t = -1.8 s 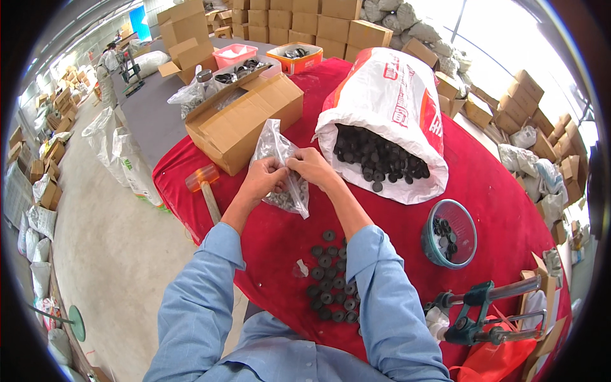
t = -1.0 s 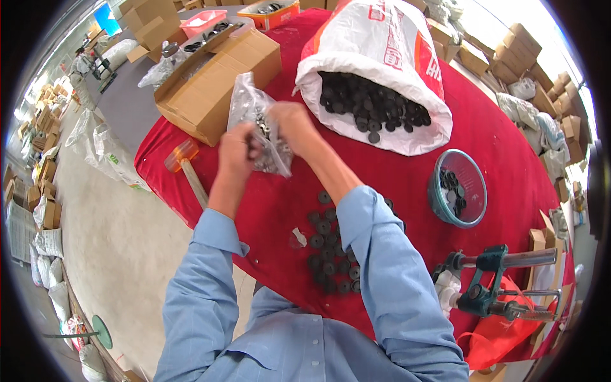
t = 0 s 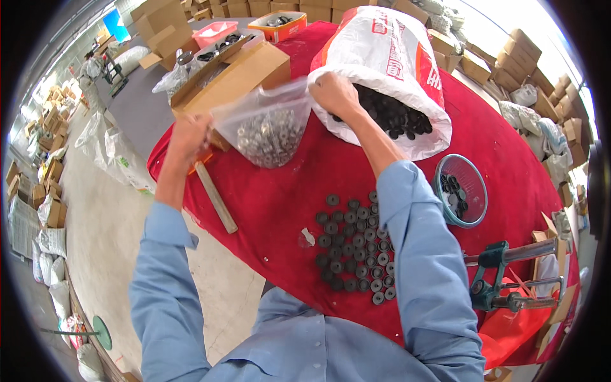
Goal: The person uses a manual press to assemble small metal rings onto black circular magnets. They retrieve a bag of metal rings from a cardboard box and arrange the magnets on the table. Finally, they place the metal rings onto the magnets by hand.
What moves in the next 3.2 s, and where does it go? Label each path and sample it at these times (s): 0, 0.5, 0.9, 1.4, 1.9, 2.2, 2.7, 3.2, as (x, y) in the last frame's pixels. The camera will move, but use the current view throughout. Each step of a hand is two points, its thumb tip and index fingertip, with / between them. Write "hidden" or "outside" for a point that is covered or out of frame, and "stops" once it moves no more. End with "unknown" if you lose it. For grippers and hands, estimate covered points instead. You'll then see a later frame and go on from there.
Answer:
clear plastic bag of metal rings: (266, 129) (272, 134) (275, 135) (281, 135) (263, 126) (257, 129) stops
left hand: (215, 119)/(214, 134) (228, 122)/(218, 120) (237, 122)/(232, 129) (261, 107)/(250, 112) (273, 121)/(275, 102) (272, 122)/(276, 106) (277, 118)/(274, 103) (270, 104)/(256, 100)
right hand: (315, 92)/(321, 95) (316, 105)/(327, 99) (323, 95)/(326, 97) (337, 92)/(336, 96) (418, 261)/(407, 265) (414, 294)/(405, 297) (408, 291)/(402, 293) (406, 292)/(403, 294)

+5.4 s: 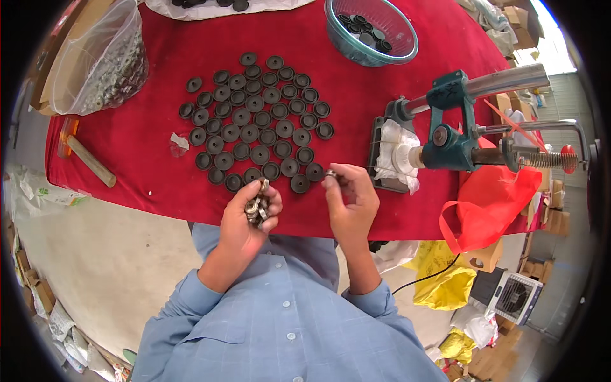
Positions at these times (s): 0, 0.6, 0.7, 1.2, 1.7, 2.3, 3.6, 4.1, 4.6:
handful of metal rings: (256, 208) (262, 214) (263, 215) (264, 217) (268, 221) (270, 222) (268, 222) (275, 233) (251, 229)
small silver metal ring: (330, 174) (313, 171) stops
small silver metal ring: hidden hidden hidden hidden (288, 212) hidden (299, 193) hidden hidden
left hand: (251, 177)/(263, 186) (264, 189)/(273, 202) (265, 191)/(275, 203) (269, 195)/(277, 210) (280, 203)/(288, 216) (269, 196)/(290, 209) (262, 190)/(289, 210) (276, 197)/(295, 226) (242, 199)/(264, 208)
right hand: (324, 182)/(330, 168) (318, 181)/(317, 171) (319, 184)/(318, 172) (320, 190)/(316, 172) (291, 221)/(286, 196) (301, 196)/(301, 184) (311, 207)/(302, 188) (288, 211)/(281, 198) (298, 182)/(291, 168)

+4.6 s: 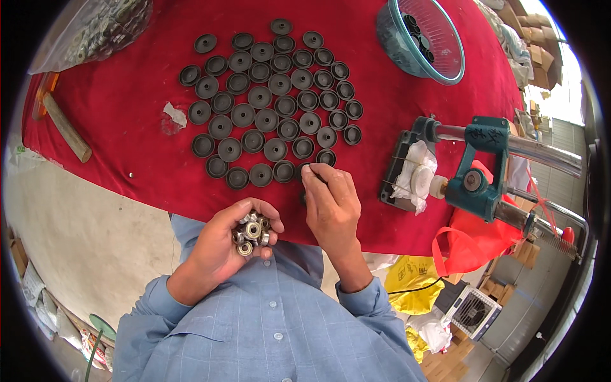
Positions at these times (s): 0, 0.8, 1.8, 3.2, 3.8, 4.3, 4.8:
handful of metal rings: (251, 233) (249, 221) (224, 228) (230, 230) (226, 222) (222, 226) (224, 228)
left hand: (244, 196)/(270, 212) (234, 189)/(262, 195) (210, 199)/(232, 204) (218, 202)/(249, 199) (212, 195)/(244, 189) (205, 199)/(233, 192) (207, 199)/(230, 200)
right hand: (309, 185)/(307, 168) (296, 213)/(301, 184) (267, 190)/(265, 175) (278, 159)/(277, 147) (287, 172)/(281, 149) (244, 233)/(238, 216) (311, 166)/(316, 155)

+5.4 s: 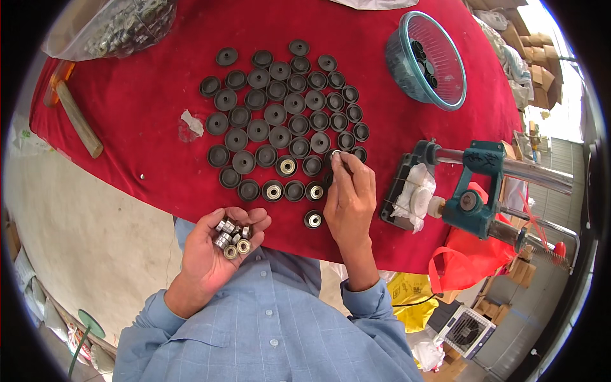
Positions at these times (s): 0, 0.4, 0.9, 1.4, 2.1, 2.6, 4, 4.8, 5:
handful of metal rings: (233, 238) (232, 239) (233, 237) (231, 235) (232, 237) (229, 234) (207, 228) stops
small silver metal ring: hidden hidden (245, 242) (279, 197) (322, 141) stops
small silver metal ring: hidden hidden hidden (233, 250) (233, 252) (233, 249) (213, 240) stops
left hand: (218, 208)/(240, 214) (217, 210)/(240, 217) (216, 206)/(238, 214) (216, 208)/(238, 214) (219, 208)/(240, 216) (216, 205)/(240, 208) (195, 201)/(212, 205) (191, 201)/(208, 205) (191, 203)/(206, 207)
right hand: (338, 176)/(338, 156) (339, 176)/(336, 157) (258, 249)/(259, 227) (310, 182)/(318, 171) (327, 172)/(323, 145) (260, 239)/(248, 219) (266, 193)/(253, 166) (263, 196)/(255, 171) (255, 194)/(244, 169)

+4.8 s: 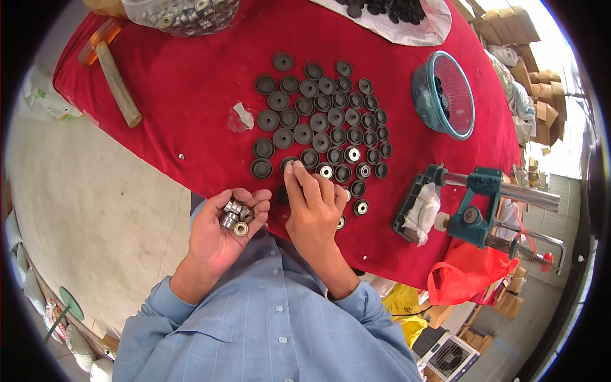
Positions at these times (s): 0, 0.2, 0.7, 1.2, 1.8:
handful of metal rings: (237, 217) (234, 216) (232, 206) (237, 198) (239, 198)
small silver metal ring: (241, 228) (239, 229) (239, 218) (254, 214) (322, 141)
left hand: (224, 189)/(243, 195) (224, 191)/(241, 197) (216, 181)/(243, 176) (219, 179)/(243, 176) (222, 178)/(245, 181)
right hand: (294, 194)/(291, 170) (289, 191)/(284, 166) (271, 207)/(271, 183) (253, 218)/(258, 204) (321, 154)/(322, 142)

